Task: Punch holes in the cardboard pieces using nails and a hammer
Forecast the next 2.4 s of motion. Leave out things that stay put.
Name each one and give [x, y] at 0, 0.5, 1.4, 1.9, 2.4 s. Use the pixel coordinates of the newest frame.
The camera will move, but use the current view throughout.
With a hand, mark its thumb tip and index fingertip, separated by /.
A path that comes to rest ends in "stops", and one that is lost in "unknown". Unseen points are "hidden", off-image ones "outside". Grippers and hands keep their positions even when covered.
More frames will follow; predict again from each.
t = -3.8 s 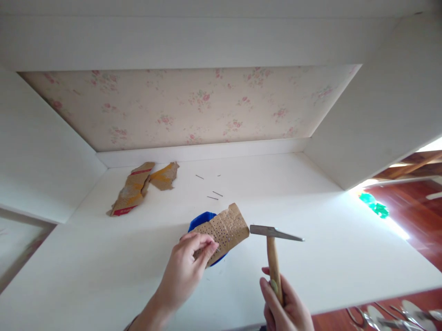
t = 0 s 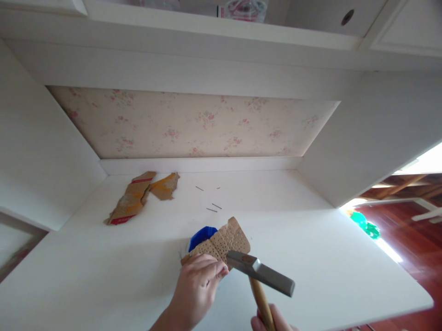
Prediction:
left hand: [223, 268]/[224, 281] [223, 269]/[225, 279] [222, 265]/[226, 270] [227, 268]/[231, 272] [229, 266]/[232, 267]

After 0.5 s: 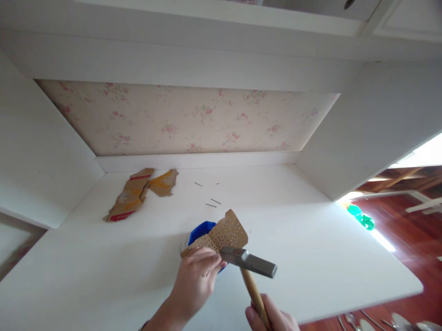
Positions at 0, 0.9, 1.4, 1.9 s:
left hand: [223, 261]/[224, 270] [221, 257]/[225, 262] [226, 260]/[230, 264] [228, 258]/[231, 259]

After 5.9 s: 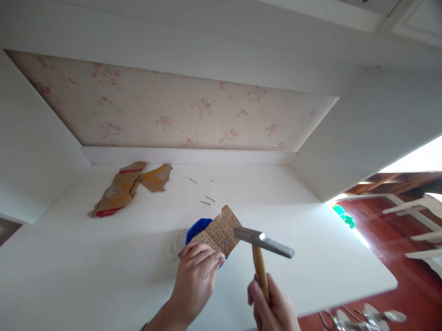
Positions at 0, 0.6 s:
wooden-handled hammer: [259, 256] [257, 234]
right hand: [251, 281]/[251, 301] [240, 240]/[247, 248]

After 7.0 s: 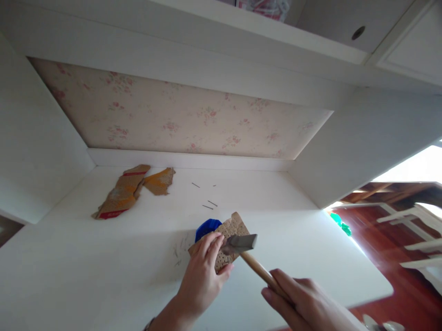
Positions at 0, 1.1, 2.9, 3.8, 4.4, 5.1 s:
wooden-handled hammer: [251, 257] [253, 257] hidden [274, 249] [271, 251] [270, 257]
thin metal nail: [208, 207] [208, 207] [208, 207] [200, 203] [184, 244] [198, 243]
left hand: [226, 261]/[225, 237] [225, 263]/[225, 238] [197, 210]/[196, 210] [197, 207]/[203, 203] [184, 244]/[182, 243] [199, 246]/[199, 244]

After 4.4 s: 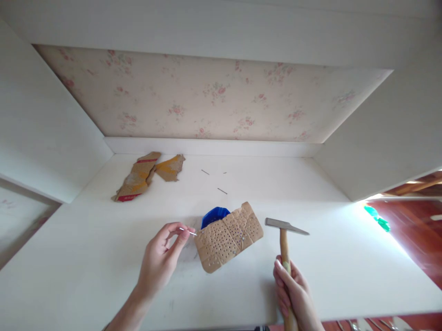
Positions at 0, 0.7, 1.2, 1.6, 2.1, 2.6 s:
wooden-handled hammer: [284, 245] [283, 252] [288, 256] stops
perforated brown cardboard piece: [228, 237] [228, 237] [228, 237] [228, 237] [238, 231] [234, 228]
thin metal nail: [188, 231] [201, 232] [231, 217] [238, 210] [252, 231] [248, 236]
left hand: [187, 232]/[186, 230] [201, 235]/[203, 233] [233, 221]/[231, 221] [239, 211]/[238, 211] [252, 234]/[251, 233] [249, 239]/[248, 237]

